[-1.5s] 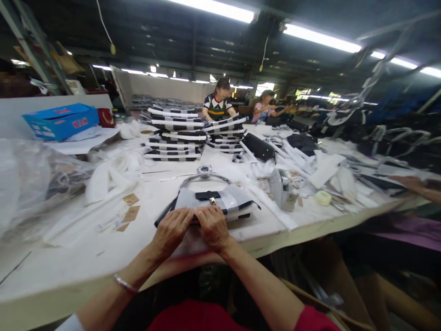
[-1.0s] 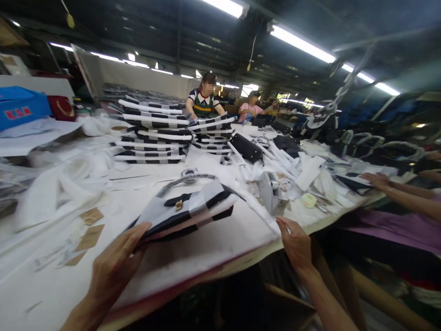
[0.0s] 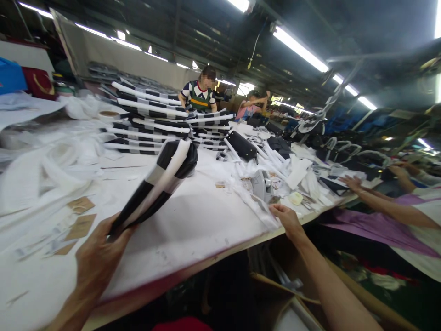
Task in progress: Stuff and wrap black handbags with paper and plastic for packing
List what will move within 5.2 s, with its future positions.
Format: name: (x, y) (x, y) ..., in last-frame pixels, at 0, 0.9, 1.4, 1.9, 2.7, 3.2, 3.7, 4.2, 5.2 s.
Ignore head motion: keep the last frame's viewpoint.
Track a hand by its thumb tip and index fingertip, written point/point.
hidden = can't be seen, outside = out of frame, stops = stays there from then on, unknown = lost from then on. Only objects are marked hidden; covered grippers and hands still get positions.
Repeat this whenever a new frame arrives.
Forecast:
black handbag with gold clasp: (157, 186) (169, 184) (170, 187) (174, 183) (177, 182) (174, 184) (169, 187) (164, 182) (155, 178)
white tissue paper strip: (260, 210) (192, 228) (174, 246) (169, 221) (187, 216) (174, 219) (178, 220) (165, 224) (187, 251)
white tissue paper strip: hidden hidden hidden hidden hidden (200, 205) (264, 164) hidden hidden
left hand: (130, 223)/(121, 213) (134, 226)/(127, 214) (134, 228)/(128, 216) (134, 229)/(130, 216) (135, 228)/(132, 215) (135, 228)/(130, 215) (134, 227)/(129, 215) (131, 226)/(124, 215) (128, 223)/(118, 215)
right hand: (268, 207)/(267, 209) (201, 225)/(201, 227) (187, 243)/(185, 242) (205, 312)/(203, 327) (149, 245)/(147, 249) (197, 207)/(203, 207) (272, 162)/(278, 156) (185, 222)/(182, 209) (192, 193)/(198, 184)

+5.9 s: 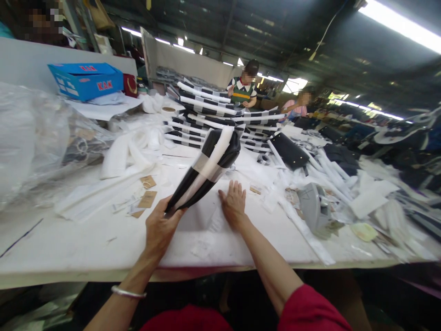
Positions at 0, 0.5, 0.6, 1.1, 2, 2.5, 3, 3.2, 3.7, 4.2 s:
black handbag with gold clasp: (206, 169) (210, 172) (213, 173) (232, 205) (234, 205) (235, 205) (237, 206) stops
white tissue paper strip: (222, 234) (223, 242) (224, 242) (224, 242) (228, 254) (227, 246) (226, 250) (225, 208) stops
left hand: (182, 206)/(175, 196) (182, 207)/(177, 196) (183, 208)/(179, 197) (204, 223)/(216, 215) (217, 231)/(225, 220) (217, 230)/(226, 219) (217, 229)/(225, 219) (217, 228)/(225, 219) (212, 227)/(222, 211) (217, 228)/(225, 220)
right hand: (217, 193)/(227, 183) (216, 204)/(218, 189) (219, 211)/(222, 196) (218, 258)/(211, 246) (219, 180)/(221, 177) (224, 175)/(226, 174) (225, 186)/(225, 187) (227, 198)/(226, 202) (227, 222)/(220, 222) (230, 212)/(226, 213)

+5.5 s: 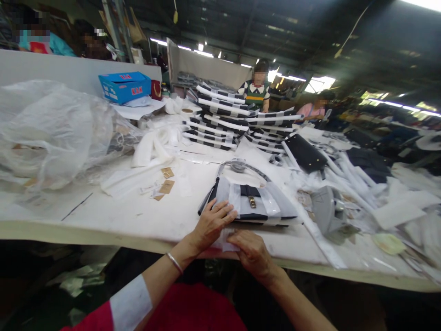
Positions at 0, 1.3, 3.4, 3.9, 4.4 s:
white tissue paper strip: (233, 210) (233, 194) stops
left hand: (227, 219)/(236, 215) (226, 207)/(228, 213) (229, 225)/(241, 216) (231, 227)/(242, 216) (230, 229)/(242, 217)
right hand: (239, 244)/(227, 243) (232, 203)/(234, 208) unknown

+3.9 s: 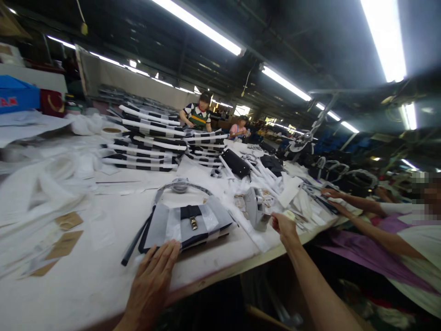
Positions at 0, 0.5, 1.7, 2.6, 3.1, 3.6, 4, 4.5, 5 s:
black handbag with gold clasp: (188, 222) (188, 222) (188, 222) (188, 222) (188, 222) (188, 222) (191, 227) (183, 242) (184, 241)
white tissue paper strip: (174, 223) (174, 223) (174, 223) (174, 223) (174, 223) (174, 223) (172, 228) (161, 246) (159, 246)
piece of clear tape: (269, 217) hidden (175, 230) hidden hidden hidden hidden hidden hidden
left hand: (170, 263)/(182, 244) (170, 265)/(182, 245) (173, 264)/(180, 245) (169, 265)/(180, 244) (183, 252)/(184, 232) (181, 243)/(177, 226) (182, 247)/(176, 228) (171, 271)/(166, 245) (171, 269)/(167, 244)

